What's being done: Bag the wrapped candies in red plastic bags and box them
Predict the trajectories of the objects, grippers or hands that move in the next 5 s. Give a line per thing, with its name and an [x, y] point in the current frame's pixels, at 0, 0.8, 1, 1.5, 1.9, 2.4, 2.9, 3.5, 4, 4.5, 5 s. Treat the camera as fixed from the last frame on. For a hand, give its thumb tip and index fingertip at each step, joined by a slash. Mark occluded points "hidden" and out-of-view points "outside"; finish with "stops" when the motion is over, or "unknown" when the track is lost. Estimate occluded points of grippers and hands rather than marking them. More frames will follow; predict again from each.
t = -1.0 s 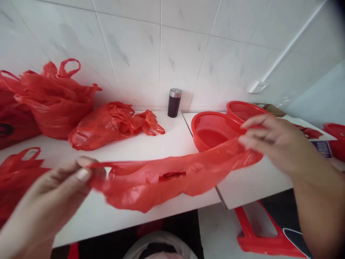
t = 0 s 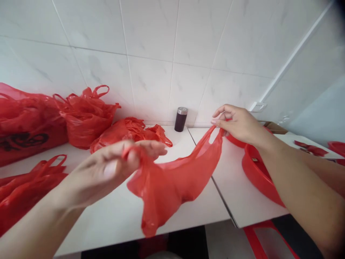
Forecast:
red plastic bag: [170, 183] [150, 176] [151, 174] [151, 176] [154, 182] [149, 181] [149, 174] [145, 175] [124, 181] [73, 187] [73, 187]
red plastic bag: [158, 135] [158, 135] [158, 135] [158, 135] [158, 135] [158, 135] [158, 135] [158, 135] [169, 132] [172, 152] [167, 176]
left hand: [124, 147]/[145, 148] [150, 138]/[151, 154] [149, 137]/[152, 151] [144, 159]/[152, 158] [146, 160]/[154, 158] [133, 167]/[136, 171] [136, 160]/[136, 163] [119, 168]/[119, 169] [112, 172]/[112, 168] [151, 166]/[147, 154] [148, 161]/[149, 165]
right hand: [211, 122]/[214, 120] [163, 140]/[160, 137] [161, 144]/[160, 144] [156, 146]/[149, 142] [164, 150]/[165, 158] [161, 156]/[159, 160] [165, 155]/[164, 156] [168, 151]/[167, 153] [174, 139]/[174, 137] [174, 137]/[173, 136] [199, 135]/[201, 134]

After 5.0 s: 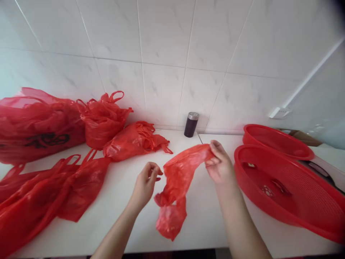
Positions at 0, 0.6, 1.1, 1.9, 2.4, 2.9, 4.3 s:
red plastic bag: hidden [177, 186] [147, 195] [171, 190] [202, 191] [234, 220] [232, 218]
red and white patterned candies: [267, 191] [267, 191] [267, 191] [267, 191] [267, 191] hidden [250, 190]
left hand: [157, 168]/[157, 173] [166, 173]/[170, 174] [128, 179]/[126, 181] [142, 183]/[139, 176] [146, 182]/[156, 173] [172, 198]/[179, 186] [173, 198]/[176, 184]
right hand: [213, 145]/[214, 144] [173, 179]/[174, 165] [205, 188]/[193, 182] [185, 195]/[173, 174] [215, 194]/[204, 179] unknown

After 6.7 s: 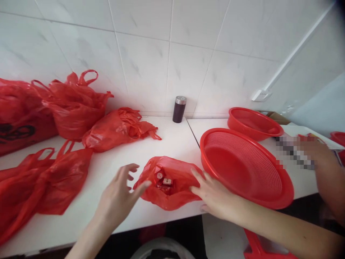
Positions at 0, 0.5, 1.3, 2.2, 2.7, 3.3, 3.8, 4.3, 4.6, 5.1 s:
red plastic bag: [170, 183] [146, 156] [131, 164] [119, 172] [142, 168] [141, 171] [150, 174] [147, 178] [150, 176] [150, 175]
left hand: [142, 178]/[136, 171] [96, 123]/[98, 126] [80, 101]/[91, 99] [130, 134]/[130, 147] [130, 151]/[141, 146] [120, 170]/[125, 173] [143, 162]/[145, 152] [153, 163]/[145, 165] stops
right hand: [207, 205]/[194, 192] [195, 138]/[187, 140] [180, 109]/[169, 111] [130, 145]/[128, 137] [141, 143]/[136, 144] [170, 144]/[169, 149] [158, 158]/[165, 147] [160, 162]/[159, 161] [165, 159]/[164, 159] [166, 156]/[167, 152]

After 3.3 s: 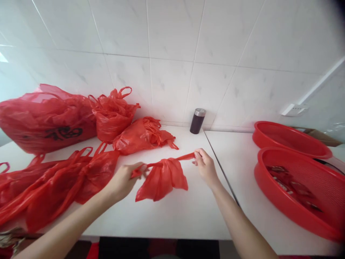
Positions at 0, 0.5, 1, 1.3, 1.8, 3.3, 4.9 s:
red plastic bag: [163, 178] [170, 182] [165, 186] [167, 185] [168, 183] [171, 186] outside
left hand: [145, 174]/[148, 178] [165, 170]/[167, 160] [172, 171]/[163, 172] [168, 170]/[160, 173] [170, 171]/[162, 172] [175, 170]/[168, 174] outside
right hand: [192, 155]/[190, 160] [178, 167]/[184, 157] [178, 171]/[176, 170] [183, 169]/[181, 169] [184, 166]/[185, 163] [185, 168]/[183, 169] outside/[16, 258]

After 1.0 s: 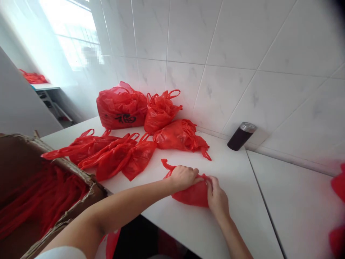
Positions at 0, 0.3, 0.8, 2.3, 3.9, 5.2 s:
red plastic bag: [191, 191] [193, 191] [195, 190] [198, 194] outside hidden
left hand: [203, 179]/[192, 177] [199, 176]/[189, 175] [201, 178]/[190, 176] [208, 180]/[197, 180] [44, 236]/[43, 234] unknown
right hand: [209, 182]/[206, 180] [214, 182]/[211, 181] [216, 179]/[217, 176] [218, 182]/[215, 182] [95, 202]/[90, 192] [92, 201]/[87, 190]

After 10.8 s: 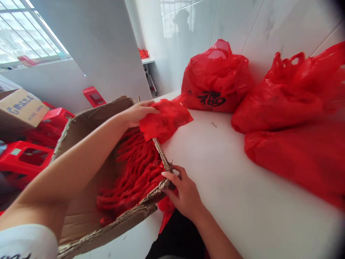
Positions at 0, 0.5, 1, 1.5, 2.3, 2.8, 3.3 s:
tied red candy bag: [164, 121] [111, 161] [117, 171] [123, 179] hidden hidden hidden
tied red candy bag: [158, 124] [158, 124] [158, 124] [158, 124] [163, 126] [108, 136] [122, 146]
left hand: [159, 111]/[163, 109] [119, 157]/[118, 159] unknown

